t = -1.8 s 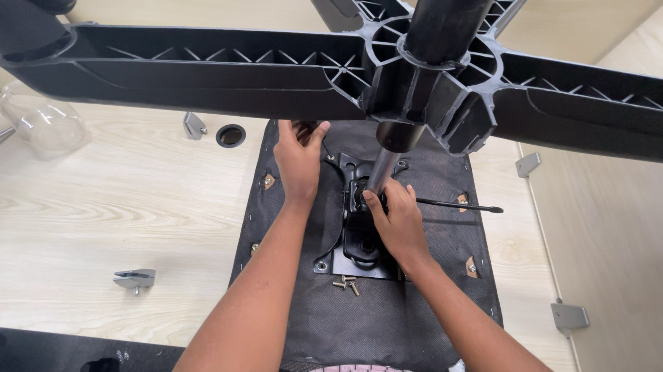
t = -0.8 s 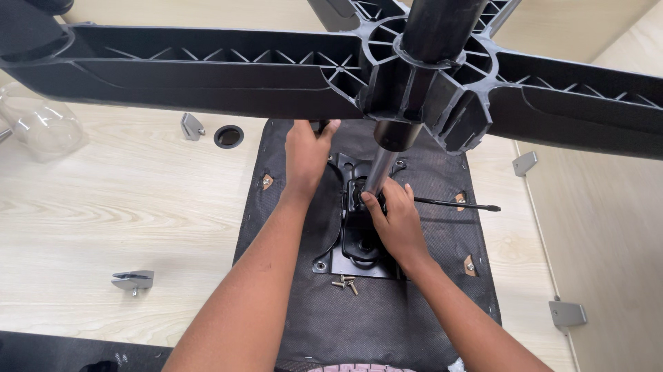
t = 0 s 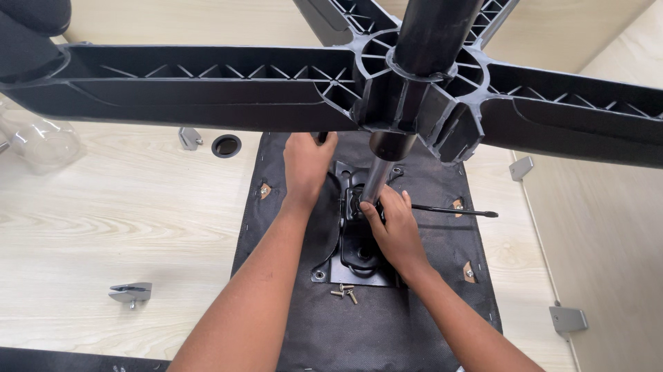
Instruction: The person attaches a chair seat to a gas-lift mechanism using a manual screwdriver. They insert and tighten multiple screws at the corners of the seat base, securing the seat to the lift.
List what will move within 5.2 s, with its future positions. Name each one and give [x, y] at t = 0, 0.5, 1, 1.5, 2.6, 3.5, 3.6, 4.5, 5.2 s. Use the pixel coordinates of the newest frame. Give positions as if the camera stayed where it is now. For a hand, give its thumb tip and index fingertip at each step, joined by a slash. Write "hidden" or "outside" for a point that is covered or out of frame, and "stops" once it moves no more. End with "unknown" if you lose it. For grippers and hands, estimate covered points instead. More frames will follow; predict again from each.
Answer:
left hand: [333, 130]/[325, 134] [339, 133]/[330, 126] [328, 131]/[317, 128] [330, 127]/[310, 125] [335, 132]/[322, 129] [334, 130]/[332, 130] [338, 130]/[335, 132] [338, 128]/[337, 130] [335, 123]/[332, 119]

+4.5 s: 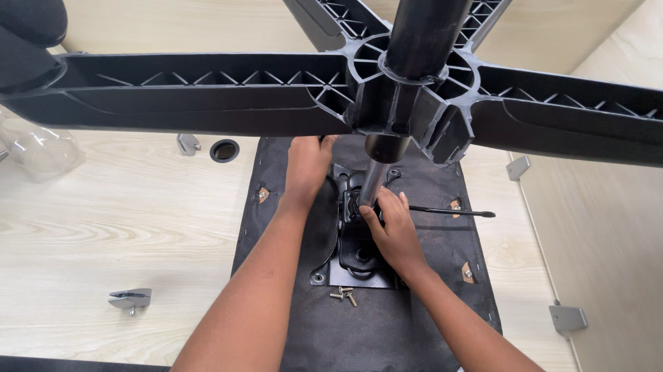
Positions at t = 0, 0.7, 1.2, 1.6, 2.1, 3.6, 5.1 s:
black-handled screwdriver: [320, 138] [315, 140] [317, 153] [323, 139] [327, 140] [315, 144] [321, 143]
left hand: [334, 130]/[334, 133] [332, 126]/[329, 123] [317, 126]/[308, 121] [333, 132]/[332, 130] [339, 132]/[338, 132] [330, 141]/[321, 133] [330, 141]/[324, 128]

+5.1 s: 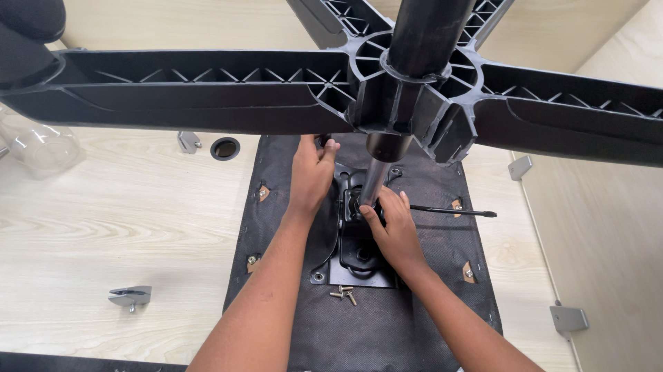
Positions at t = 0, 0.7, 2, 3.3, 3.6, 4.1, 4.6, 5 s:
left hand: [331, 140]/[325, 127] [328, 137]/[330, 130] [329, 136]/[329, 131] [335, 138]/[329, 131] [340, 144]/[328, 140] [343, 144]/[326, 130] [337, 139]/[326, 129] [337, 144]/[335, 136]

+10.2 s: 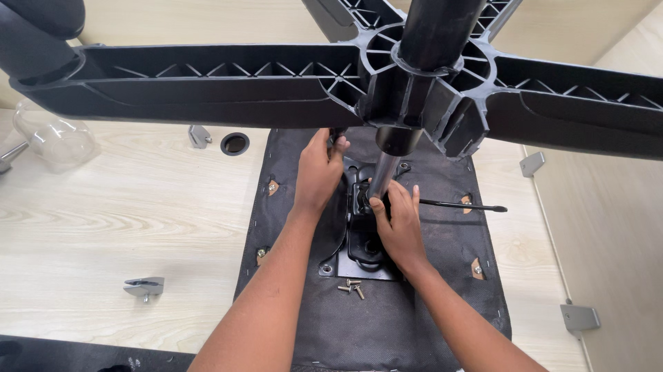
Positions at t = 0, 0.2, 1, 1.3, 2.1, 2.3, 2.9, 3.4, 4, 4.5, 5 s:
black-handled screwdriver: [335, 136] [337, 136] [349, 138] [326, 138] [323, 139] [332, 138] [332, 136] [329, 137] [332, 136] [336, 137] [340, 136]
left hand: [345, 136]/[344, 133] [348, 140]/[339, 133] [357, 142]/[343, 133] [337, 131]/[338, 125] [335, 137]/[333, 142] [346, 137]/[333, 129] [341, 139]/[339, 133] [339, 136]/[339, 128] [343, 134]/[345, 135] [348, 137]/[335, 131] [351, 141]/[338, 134]

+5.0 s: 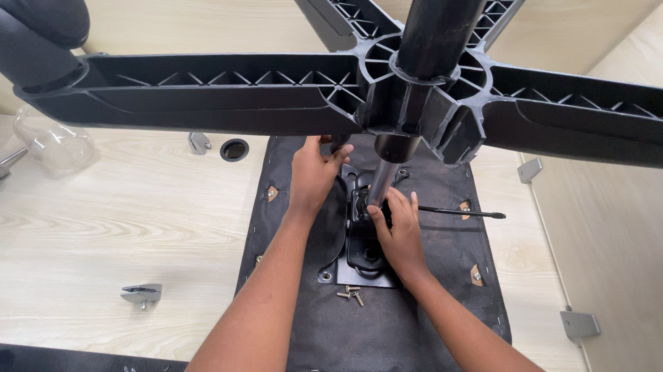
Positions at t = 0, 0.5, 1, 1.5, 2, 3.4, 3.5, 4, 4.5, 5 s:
left hand: [350, 147]/[337, 141] [342, 150]/[341, 141] [341, 143]/[338, 137] [338, 141]/[331, 131] [344, 143]/[334, 133] [346, 148]/[337, 132] [343, 150]/[341, 145] [351, 147]/[339, 138] stops

